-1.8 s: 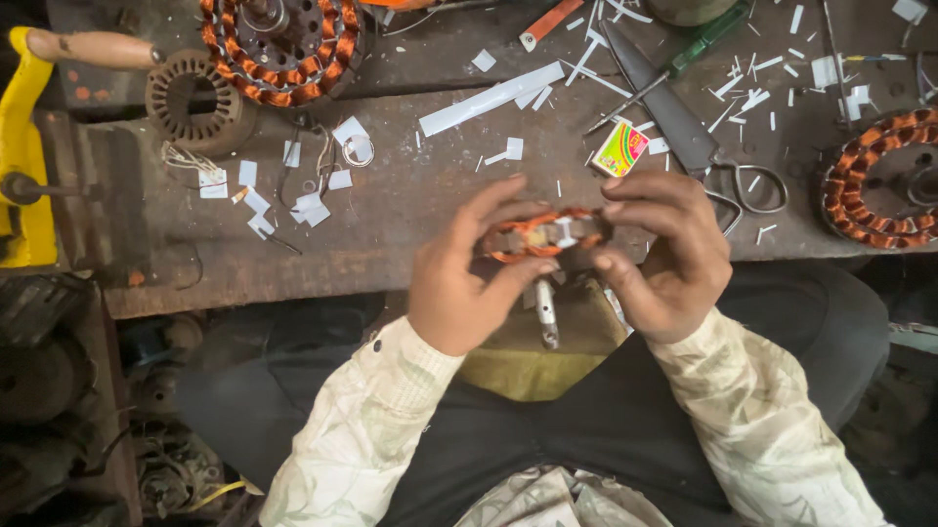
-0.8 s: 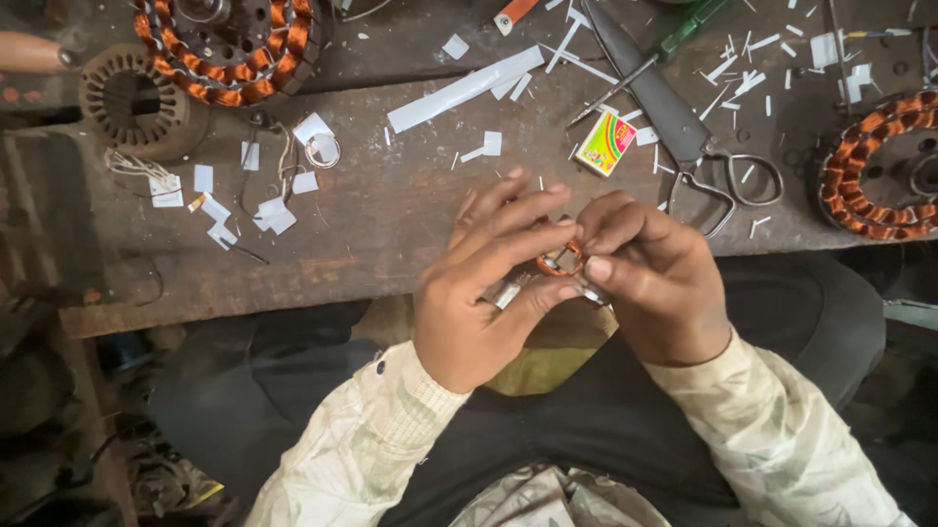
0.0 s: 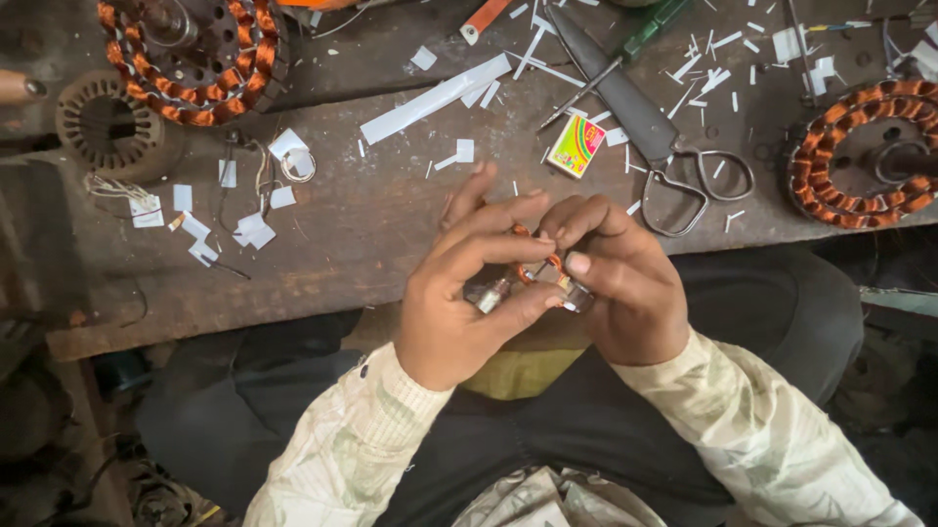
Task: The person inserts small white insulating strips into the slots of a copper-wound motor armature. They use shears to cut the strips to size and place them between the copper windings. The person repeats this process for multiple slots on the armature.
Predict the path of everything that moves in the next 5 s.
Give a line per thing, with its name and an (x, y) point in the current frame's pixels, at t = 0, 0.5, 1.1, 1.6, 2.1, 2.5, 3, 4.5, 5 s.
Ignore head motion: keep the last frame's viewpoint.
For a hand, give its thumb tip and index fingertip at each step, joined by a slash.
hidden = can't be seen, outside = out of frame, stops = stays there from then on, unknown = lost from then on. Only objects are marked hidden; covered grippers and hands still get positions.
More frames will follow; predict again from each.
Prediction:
copper-wound armature with steel shaft: (548, 272) (529, 273) (527, 268) (521, 262) (524, 245) (534, 243) (536, 244) (548, 317) (519, 302)
left hand: (554, 297)/(543, 254) (553, 304)/(539, 253) (538, 300)/(531, 248) (534, 295)/(523, 244) (543, 271)/(517, 217) (554, 276)/(525, 250) (558, 274)/(523, 254) (500, 260)/(492, 231) (422, 189)/(404, 160)
right hand: (579, 265)/(569, 244) (568, 253)/(562, 237) (566, 265)/(559, 239) (574, 278)/(558, 256) (555, 273)/(560, 232) (576, 252)/(569, 223) (578, 252)/(568, 219) (536, 255)/(540, 223) (492, 261)/(500, 208)

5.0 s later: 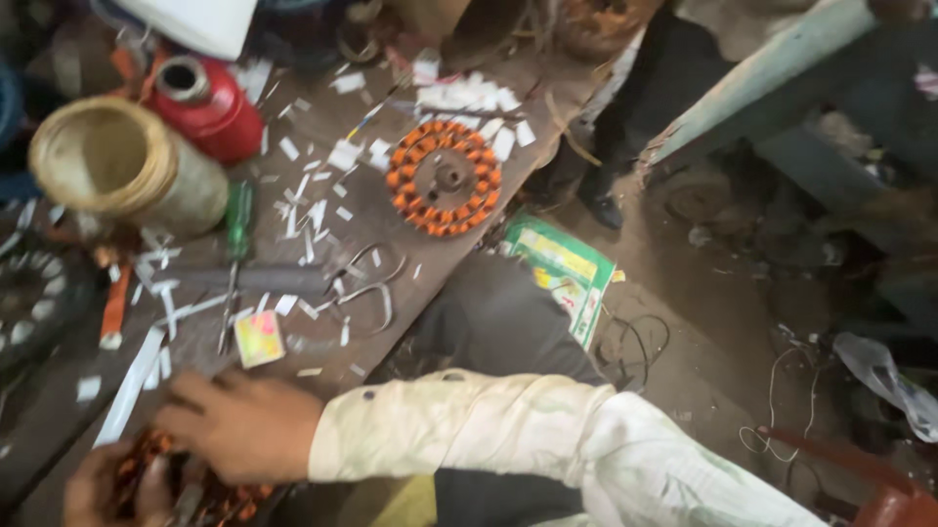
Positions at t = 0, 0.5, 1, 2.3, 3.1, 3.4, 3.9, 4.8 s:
copper-wound armature with steel shaft: (191, 480) (185, 457) outside stops
large metal shears: (293, 280) (293, 280) (295, 291) (336, 433) (337, 427) (334, 427) (337, 424) (326, 436)
long white insulating strip: (130, 386) (130, 386) (104, 454) (173, 392) (152, 414) (152, 415) (25, 451) (25, 451)
left hand: (162, 452)/(135, 446) (168, 445)/(129, 433) (64, 526)/(33, 521) (145, 485)/(134, 467) (143, 487)/(141, 468) (145, 488)/(142, 469) (144, 488)/(141, 470) (157, 486)/(150, 458)
right hand: (205, 459)/(171, 427) (262, 355)/(248, 316) (360, 315)/(319, 286) (381, 526)/(333, 458) (389, 506)/(338, 449) (386, 510)/(336, 450) (394, 491)/(344, 442) (391, 502)/(338, 444)

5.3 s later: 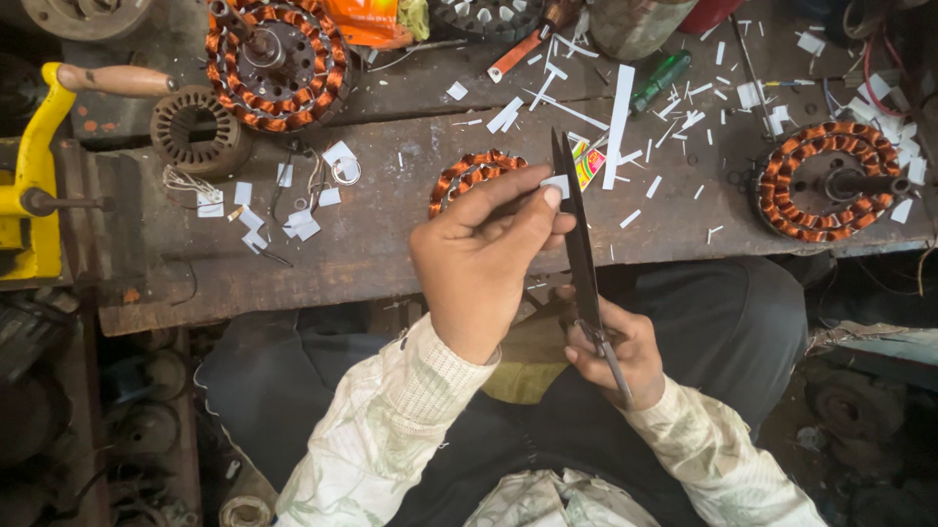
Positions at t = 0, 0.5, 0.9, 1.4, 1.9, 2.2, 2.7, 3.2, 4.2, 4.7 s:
copper-wound armature with steel shaft: (473, 179) (473, 179) (473, 179) (473, 179) (473, 179) (473, 179) (473, 179) (473, 179) (473, 179) (498, 202)
large metal shears: (585, 278) (649, 180) (615, 136) (613, 84) stops
small white insulating piece: (555, 186) (424, 131) (463, 139) (499, 150) (500, 158) (512, 164) (547, 183) (531, 191) (546, 209) (587, 138)
left hand: (545, 201)/(544, 172) (420, 141)/(422, 106) (455, 152)/(449, 132) (487, 160)/(485, 142) (491, 159)/(494, 147) (499, 162)/(497, 160) (520, 189)/(517, 174) (516, 192)/(515, 176) (508, 201)/(502, 190) (470, 146)/(460, 135)
right hand: (569, 358)/(561, 290) (656, 228)/(690, 191) (638, 173)/(649, 140) (515, 157)/(519, 137) (510, 173)/(521, 157) (522, 172)/(535, 157) (548, 187)/(564, 167) (533, 190)/(550, 170) (557, 204)/(574, 190) (597, 146)/(606, 128)

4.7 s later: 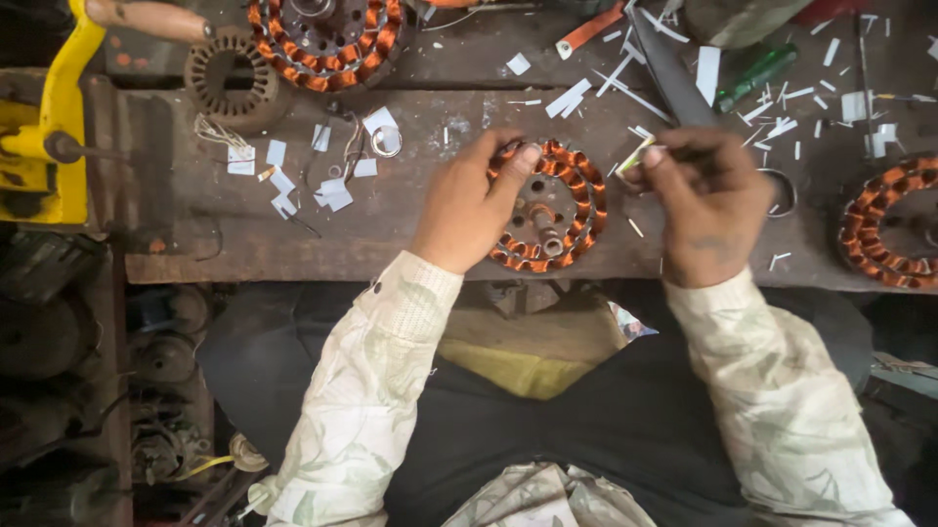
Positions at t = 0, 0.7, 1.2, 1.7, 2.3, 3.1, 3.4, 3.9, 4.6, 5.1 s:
copper-wound armature with steel shaft: (545, 206) (534, 193) (529, 198) (487, 183) (523, 165) (552, 163) (532, 184) (516, 178) (542, 192) (573, 215)
small white insulating piece: (645, 149) (614, 185) (628, 172) (633, 162) (627, 173) (623, 203) (581, 262) (565, 264) (617, 248) (593, 277)
left hand: (525, 150)/(515, 138) (507, 191)/(478, 134) (496, 210)/(469, 170) (413, 173)/(432, 141) (427, 177)/(472, 160) (473, 172)/(505, 149) (490, 184)/(515, 158) (501, 200)/(520, 182) (517, 204)/(541, 190) (551, 220)/(572, 215)
right hand: (654, 158)/(665, 141) (617, 189)/(625, 179) (631, 180)/(634, 167) (643, 168)/(646, 157) (636, 174)/(628, 169) (629, 199)/(635, 192) (583, 253)/(592, 247) (575, 260)/(593, 253) (612, 240)/(626, 241) (597, 257)/(612, 261)

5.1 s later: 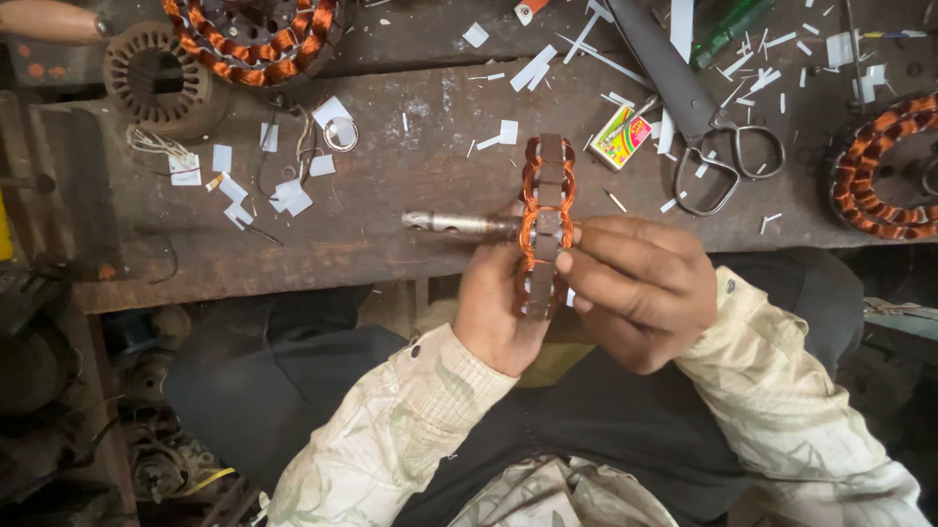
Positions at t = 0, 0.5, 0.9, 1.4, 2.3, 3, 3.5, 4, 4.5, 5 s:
copper-wound armature with steel shaft: (545, 224) (530, 188) (579, 174) (567, 177) (543, 192) (560, 180) (569, 184) stops
small white insulating piece: (572, 297) (661, 168) (668, 91) (644, 104) (644, 132) (579, 191) (577, 212) (578, 215) (576, 207) (577, 197)
left hand: (525, 221)/(549, 213) (490, 202)/(485, 169) (467, 198)/(492, 161) (463, 194)/(484, 159) (513, 213)/(492, 165) (544, 212)/(551, 169) (555, 226)/(562, 213) stops
right hand: (576, 271)/(591, 280) (661, 171)/(681, 163) (685, 95)/(673, 92) (662, 107)/(650, 92) (649, 141)/(644, 127) (580, 204)/(584, 196) (581, 227)/(592, 213) (575, 233)/(592, 223) (578, 229)/(587, 211) (582, 216)/(589, 199)

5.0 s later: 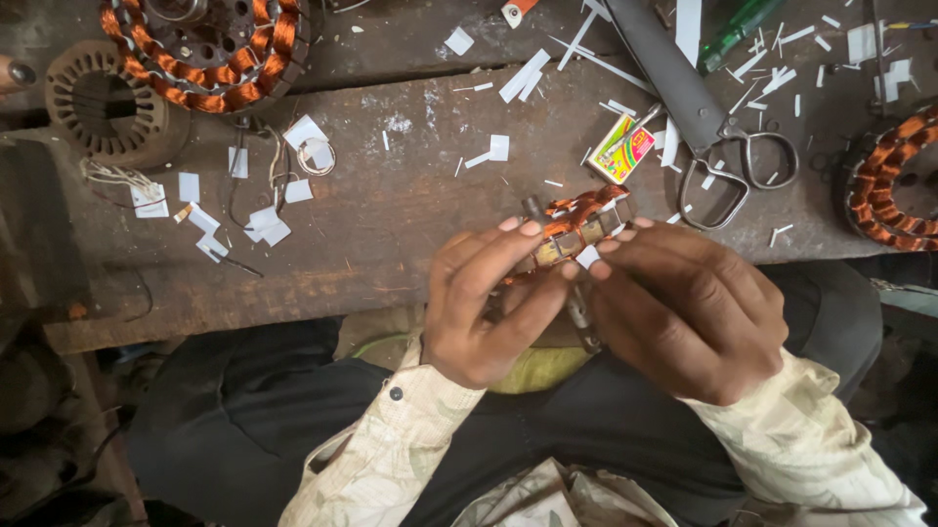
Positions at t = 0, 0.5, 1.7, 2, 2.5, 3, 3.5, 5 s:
copper-wound armature with steel shaft: (577, 231) (567, 232) (563, 271) (571, 269) (567, 267) (594, 279) (591, 275) (571, 254)
small white insulating piece: (588, 256) (579, 251) (568, 288) (582, 284) (582, 272) hidden hidden hidden
left hand: (564, 273)/(567, 274) (556, 271)/(566, 265) (560, 302)/(512, 283) (571, 295)/(503, 281) (573, 294)/(537, 248) (595, 338)/(583, 292) (587, 329)/(596, 288) (567, 276)/(526, 202)
right hand: (594, 273)/(602, 266) (599, 267)/(593, 257) (583, 294)/(597, 239) (591, 282)/(613, 242) (592, 279)/(610, 235) (608, 318)/(630, 267) (600, 315)/(631, 263) (590, 264)/(618, 220)

